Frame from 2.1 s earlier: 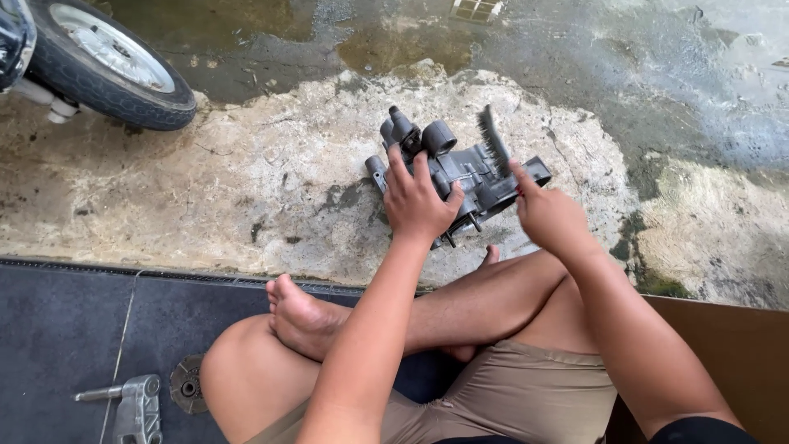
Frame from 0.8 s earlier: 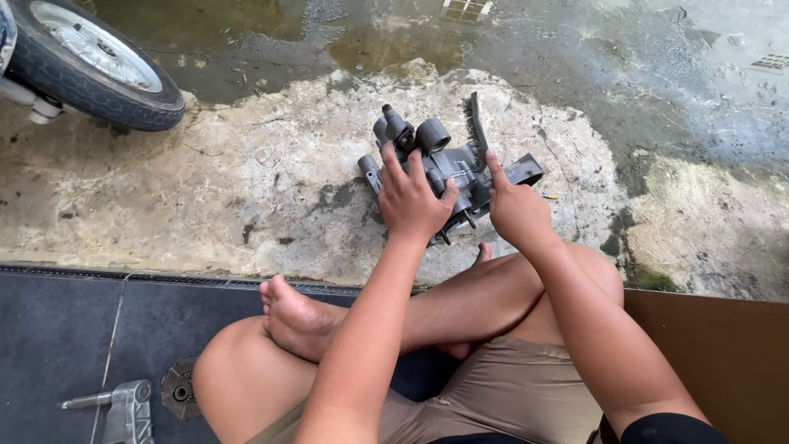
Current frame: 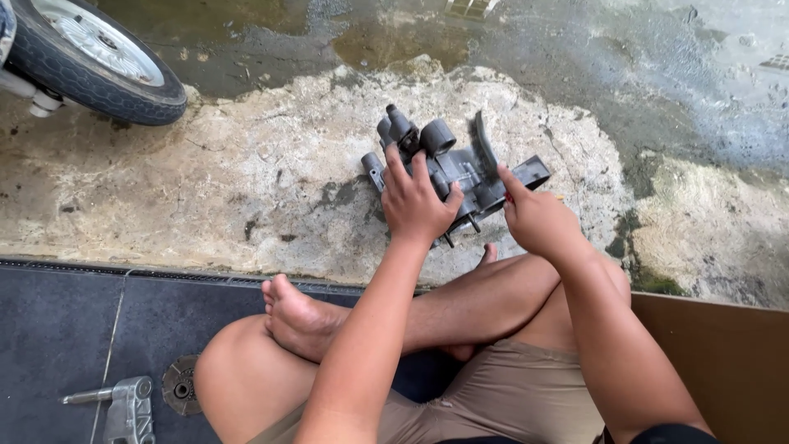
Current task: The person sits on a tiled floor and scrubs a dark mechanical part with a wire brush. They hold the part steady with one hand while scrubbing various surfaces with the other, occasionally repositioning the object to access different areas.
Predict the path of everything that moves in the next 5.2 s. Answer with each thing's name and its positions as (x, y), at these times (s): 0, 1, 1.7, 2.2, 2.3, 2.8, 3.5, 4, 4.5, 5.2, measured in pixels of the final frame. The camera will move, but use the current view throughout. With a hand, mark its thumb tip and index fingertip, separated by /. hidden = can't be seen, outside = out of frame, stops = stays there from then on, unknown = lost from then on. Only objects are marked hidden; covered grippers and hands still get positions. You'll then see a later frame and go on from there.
wire brush with red handle: (491, 159) (487, 157) (489, 161) (530, 161) (537, 147) (529, 144) (525, 153) (541, 144) (510, 160) (504, 160)
right hand: (507, 206)/(500, 172) (507, 207)/(497, 172) (503, 218)/(497, 176) (537, 217)/(539, 177) (541, 199)/(543, 160) (538, 193)/(536, 156) (533, 195)/(532, 163) (543, 193)/(546, 157) (517, 216)/(518, 173) (522, 215)/(518, 174)

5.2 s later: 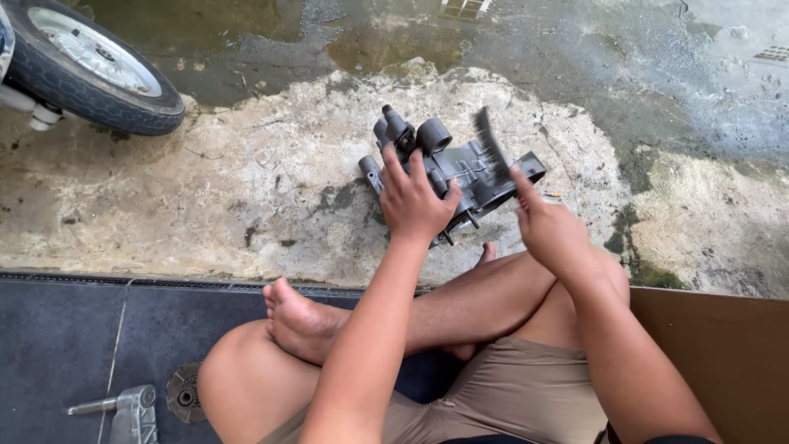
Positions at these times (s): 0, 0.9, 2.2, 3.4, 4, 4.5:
wire brush with red handle: (501, 158) (526, 153) (539, 151) (492, 190) (489, 183) (492, 169)
right hand: (520, 211)/(515, 171) (539, 201)/(535, 163) (536, 205)/(537, 165) (468, 250)/(493, 200) (470, 245)/(493, 195) (491, 232)/(494, 177)

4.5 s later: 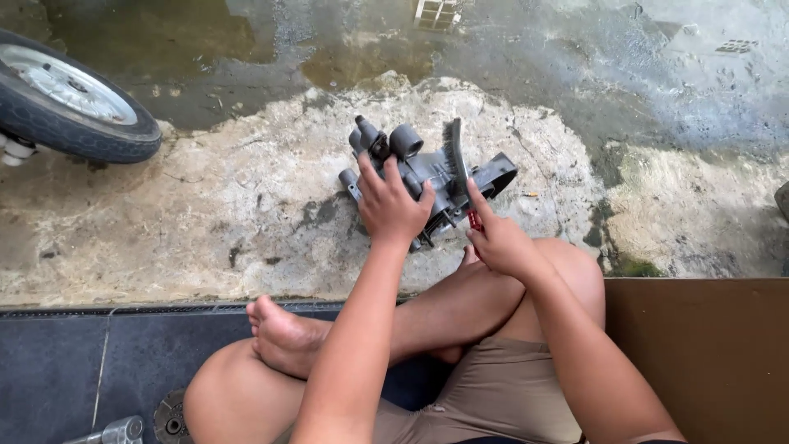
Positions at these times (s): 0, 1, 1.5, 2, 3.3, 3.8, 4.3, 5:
wire brush with red handle: (464, 174) (435, 151) (464, 180) (458, 184) (435, 149) (448, 164) (470, 198) (496, 201)
right hand: (468, 234)/(466, 182) (454, 199)/(444, 159) (491, 233)/(473, 195) (489, 242)/(469, 201) (457, 196)/(442, 160) (477, 214)/(460, 177) (499, 256)/(484, 216) (513, 253)/(504, 209)

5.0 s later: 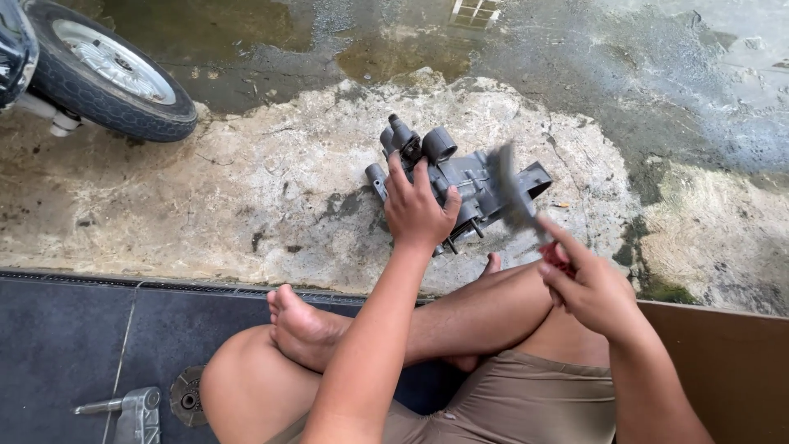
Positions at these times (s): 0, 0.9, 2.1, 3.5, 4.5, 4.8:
wire brush with red handle: (530, 210) (649, 112) (479, 150) (501, 193) (489, 164) (496, 171)
right hand: (543, 266)/(538, 219) (565, 170)/(632, 133) (502, 173)/(523, 177) (530, 247)/(510, 206) (506, 202)/(494, 171) (523, 213)/(506, 186)

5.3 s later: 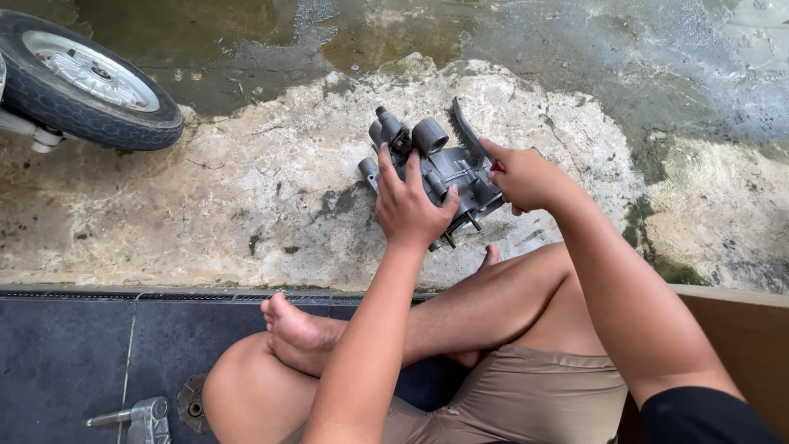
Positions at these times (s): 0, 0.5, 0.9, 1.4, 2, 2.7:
wire brush with red handle: (477, 139) (577, 170) (474, 144) (482, 155) (487, 157) (479, 152)
right hand: (493, 176)/(483, 149) (607, 211)/(582, 165) (494, 181)/(482, 152) (503, 184)/(485, 161) (507, 181)/(495, 165) (508, 176)/(480, 152)

